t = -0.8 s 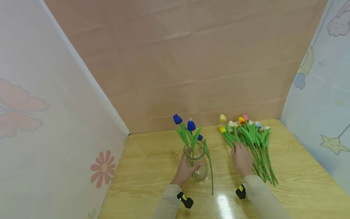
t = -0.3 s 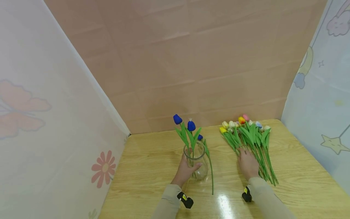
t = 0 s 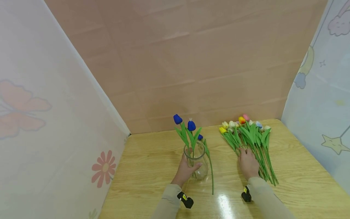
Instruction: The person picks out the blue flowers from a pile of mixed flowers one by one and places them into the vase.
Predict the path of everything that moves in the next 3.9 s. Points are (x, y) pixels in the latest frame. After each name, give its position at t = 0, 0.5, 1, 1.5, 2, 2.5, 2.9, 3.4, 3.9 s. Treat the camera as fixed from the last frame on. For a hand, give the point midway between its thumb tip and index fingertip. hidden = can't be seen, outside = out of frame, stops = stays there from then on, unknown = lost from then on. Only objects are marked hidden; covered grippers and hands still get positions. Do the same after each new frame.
blue tulip with green stem: (209, 159) (209, 159) (209, 159) (212, 160) (223, 149) (224, 136) (223, 137) (220, 143) (207, 145)
right hand: (244, 154) (241, 152) (220, 161) (217, 165) (226, 151) (229, 144) (230, 145) (228, 150) (219, 157)

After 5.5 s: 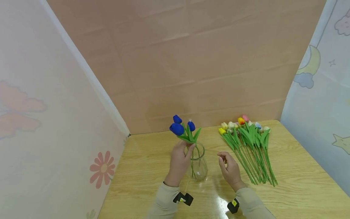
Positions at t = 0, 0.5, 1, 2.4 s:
blue tulip with green stem: (191, 142) (197, 147) (196, 143) (200, 142)
left hand: (197, 145) (203, 150) (198, 146) (200, 159)

